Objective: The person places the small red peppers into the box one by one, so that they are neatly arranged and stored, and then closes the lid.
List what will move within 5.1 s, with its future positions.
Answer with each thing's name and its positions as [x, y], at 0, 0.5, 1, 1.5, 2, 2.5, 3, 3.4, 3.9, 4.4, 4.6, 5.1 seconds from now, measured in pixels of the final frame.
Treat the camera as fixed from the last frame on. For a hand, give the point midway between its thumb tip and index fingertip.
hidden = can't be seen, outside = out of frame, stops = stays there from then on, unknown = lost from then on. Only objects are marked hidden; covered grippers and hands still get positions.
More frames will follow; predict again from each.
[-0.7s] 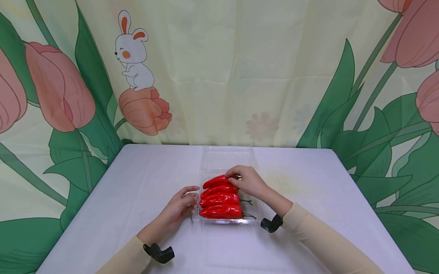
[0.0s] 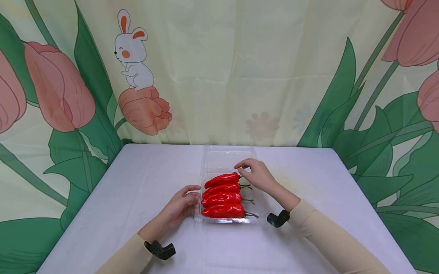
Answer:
small red pepper: [222, 180] [222, 180] [222, 180] [222, 180] [224, 174] stops
clear plastic clamshell box: [231, 190] [231, 190] [232, 190] [232, 188] [233, 179] [233, 176] [233, 180] [233, 185] stops
left hand: [201, 193] [198, 176] [200, 164] [203, 160] [204, 156] [204, 156] [201, 161] [202, 167] [204, 175] [202, 182] [201, 188] [202, 204]
right hand: [239, 170] [262, 163] [260, 165] [261, 161] [263, 155] [264, 155] [264, 161] [267, 169] [266, 174] [269, 187] [271, 194] [269, 210]

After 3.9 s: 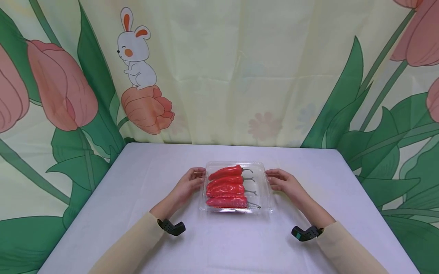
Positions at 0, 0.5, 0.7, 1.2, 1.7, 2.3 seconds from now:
left hand: [206, 175] [204, 182] [204, 188] [204, 204] [207, 210] [206, 210]
right hand: [269, 175] [272, 188] [274, 196] [272, 212] stops

